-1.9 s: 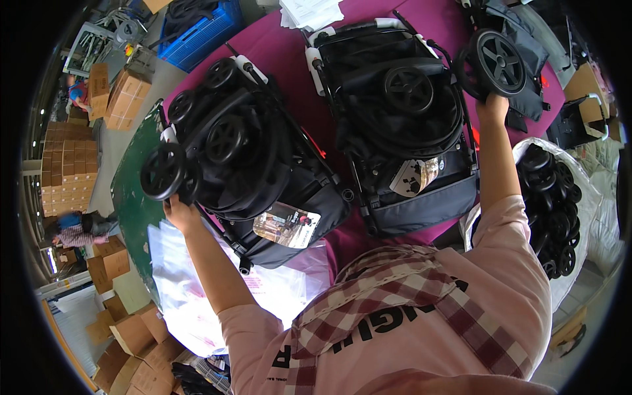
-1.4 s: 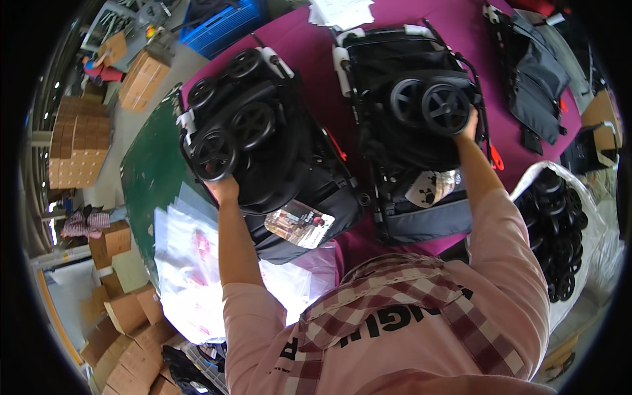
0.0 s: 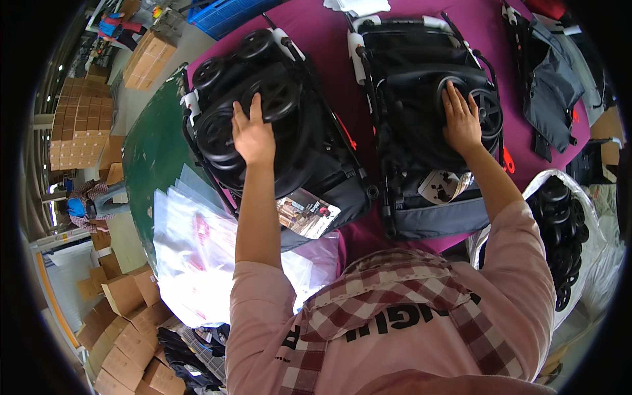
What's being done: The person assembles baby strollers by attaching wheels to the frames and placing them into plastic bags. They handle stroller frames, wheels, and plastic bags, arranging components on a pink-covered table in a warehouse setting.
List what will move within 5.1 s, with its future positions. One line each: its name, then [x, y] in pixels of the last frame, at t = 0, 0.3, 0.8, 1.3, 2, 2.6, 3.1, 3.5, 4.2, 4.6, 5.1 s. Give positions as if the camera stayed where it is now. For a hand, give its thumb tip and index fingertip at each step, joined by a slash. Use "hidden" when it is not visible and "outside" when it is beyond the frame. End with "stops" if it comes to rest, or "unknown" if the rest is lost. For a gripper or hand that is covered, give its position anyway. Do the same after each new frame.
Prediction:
black stroller wheel: [221, 135] [216, 137] [217, 132] [232, 114] [234, 120] [236, 123] [225, 135] [237, 131] [253, 132] [243, 130] [233, 130]
black stroller wheel: [275, 98] [270, 104] [270, 104] [270, 104] [270, 104] [270, 104] [270, 104] [270, 104] [277, 102] [281, 109] [279, 105]
left hand: [266, 122]/[256, 96] [257, 133]/[247, 108] [238, 146]/[228, 121] [236, 131]/[242, 109] [236, 114]/[208, 111] [215, 122]/[220, 122] [208, 135]/[210, 138] [216, 127]/[215, 131] [242, 119]/[238, 117] [232, 117]/[224, 123] [220, 127]/[200, 129]
right hand: [451, 125]/[446, 90] [449, 121]/[446, 92] [447, 121]/[446, 90] [448, 120]/[447, 90] [447, 120]/[447, 92] [308, 175]/[290, 148] [314, 188]/[294, 165] [316, 186]/[293, 163] [295, 111]/[276, 103] [310, 120]/[285, 113] [302, 132]/[283, 107]

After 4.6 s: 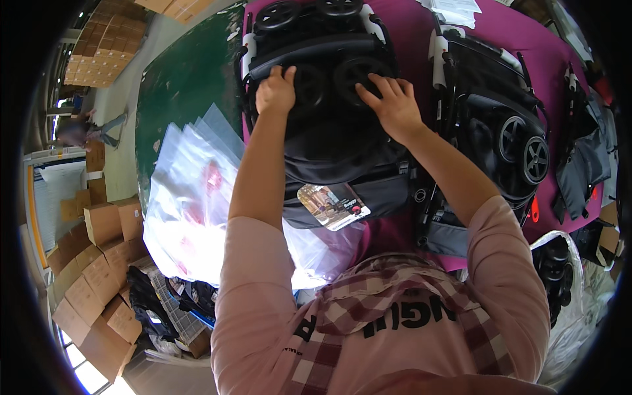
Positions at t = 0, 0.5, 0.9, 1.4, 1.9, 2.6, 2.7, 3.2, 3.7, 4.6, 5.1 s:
black folded stroller: [326, 118] [326, 118] [329, 120] [331, 108] [323, 103] [323, 117] [328, 120] [331, 122] [327, 109] stops
black folded stroller: [486, 140] [486, 140] [486, 140] [486, 140] [486, 140] [486, 140] [486, 140] [486, 140] [486, 140] [486, 140] [469, 153]
left hand: [292, 69]/[278, 73] [278, 75]/[251, 69] [268, 170]/[248, 167] [291, 191]/[290, 187] [274, 191]/[288, 194] [267, 209]/[281, 209] [286, 225]/[265, 210] [287, 220]/[283, 210] [285, 184]/[266, 170] [344, 232]/[339, 218] [413, 229]/[403, 227]
right hand: [380, 103]/[359, 86] [370, 112]/[361, 80] [404, 197]/[422, 173] [394, 183]/[416, 180] [397, 171]/[396, 182] [402, 189]/[397, 200] [394, 216]/[417, 197] [399, 206]/[401, 192] [398, 165]/[411, 145] [447, 253]/[457, 243] [508, 243]/[504, 245]

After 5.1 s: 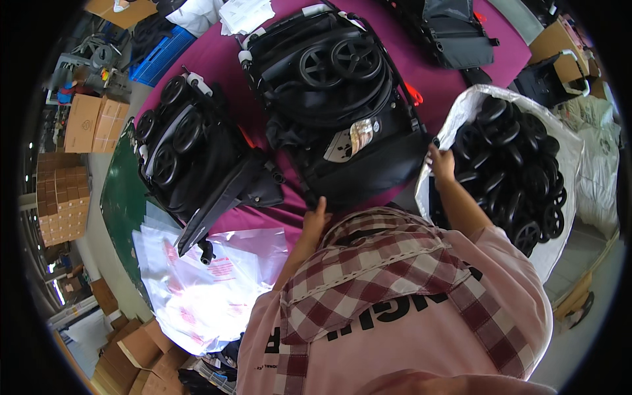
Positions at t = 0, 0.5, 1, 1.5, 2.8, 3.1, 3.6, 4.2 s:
black folded stroller: [336, 107] [335, 110] [329, 111] [332, 111] [324, 102] [324, 97] [328, 109] [327, 94]
left hand: [322, 200]/[321, 204] [308, 196]/[316, 202] [306, 192]/[310, 195] [310, 193]/[312, 201] [308, 202]/[302, 180] [307, 191]/[299, 178] [308, 213]/[303, 192] [302, 181]/[289, 171]
right hand: [427, 146]/[430, 151] [422, 149]/[432, 138] [414, 142]/[408, 152] [414, 139]/[425, 144] [423, 146]/[414, 124] [423, 145]/[414, 128] [424, 150]/[415, 136] [413, 132]/[406, 115]

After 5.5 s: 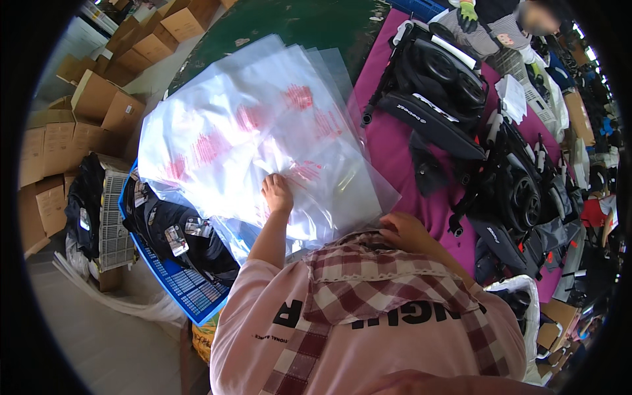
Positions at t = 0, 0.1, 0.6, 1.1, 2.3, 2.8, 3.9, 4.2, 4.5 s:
clear plastic bag with red print: [267, 158] [270, 159] [299, 161] [290, 181] [343, 207] [367, 197] [234, 244] [92, 316] [168, 251]
left hand: [286, 181]/[283, 180] [292, 190]/[292, 189] [314, 205]/[315, 202] [309, 225]/[308, 222] [338, 219]/[332, 228] [331, 229]/[327, 218] [261, 275]/[255, 261] [131, 335]/[121, 338] [223, 269]/[218, 255]
right hand: [383, 233]/[385, 219] [379, 222]/[382, 203] [371, 191]/[372, 163] [373, 191]/[377, 196] [347, 222]/[356, 224] [358, 269]/[364, 260] [331, 172]/[330, 167] [90, 261]/[63, 269] [300, 166]/[301, 160]

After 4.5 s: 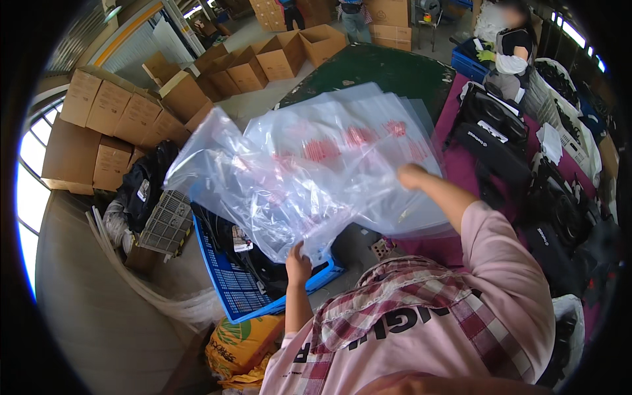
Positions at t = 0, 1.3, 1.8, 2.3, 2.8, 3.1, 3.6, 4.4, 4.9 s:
clear plastic bag with red print: [286, 188] [381, 179] [388, 176] [372, 179] [383, 178] [381, 180] [380, 187] [404, 177] [411, 185]
left hand: [299, 256]/[298, 242] [394, 119]/[392, 103] [368, 134]/[371, 121] [372, 143]/[373, 136] [382, 141]/[383, 128] [376, 146]/[377, 127] [416, 97]/[410, 83] [461, 69]/[456, 70] [457, 73]/[454, 71]
right hand: [394, 171]/[393, 169] [433, 230]/[435, 225] [428, 232]/[429, 232] [421, 230]/[421, 231] [428, 237]/[428, 236] [429, 236]/[430, 236] [454, 210]/[455, 211] [504, 167]/[500, 166] [513, 153]/[515, 157]

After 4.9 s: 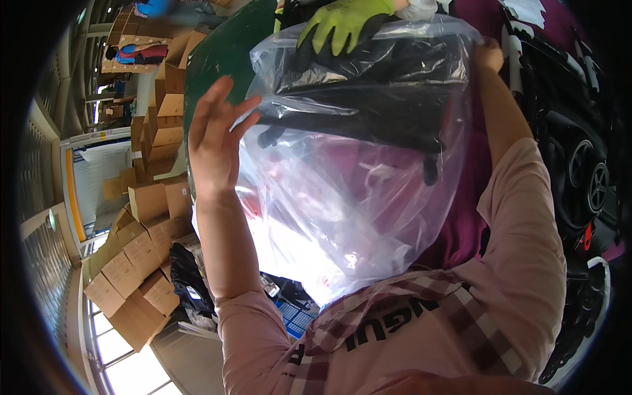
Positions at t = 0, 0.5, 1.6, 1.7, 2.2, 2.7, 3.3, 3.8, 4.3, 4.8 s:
black folded stroller: [563, 158] [563, 158] [548, 159] [546, 156] [488, 156] [438, 163] [425, 187] stops
clear plastic bag with red print: [355, 158] [327, 35] stops
clear plastic bag with red print: [232, 232] [232, 232] [232, 232] [232, 232] [232, 232] [232, 232] [232, 232] [274, 213] [263, 232] [267, 280]
left hand: [221, 106]/[225, 83] [309, 204]/[312, 184] [473, 163]/[476, 170] [474, 161]/[479, 167] [383, 175]/[402, 169] [348, 236]/[352, 227] [341, 241]/[324, 230] [315, 214]/[297, 207] [266, 266]/[269, 260] [345, 324]/[347, 318]
right hand: [472, 41]/[480, 42] [421, 242]/[427, 223] [558, 251]/[557, 250] [559, 247]/[558, 244] [505, 253]/[511, 242] [501, 244]/[521, 231] [410, 300]/[403, 302] [411, 302]/[409, 297] [390, 295]/[388, 289] [333, 250]/[336, 255]

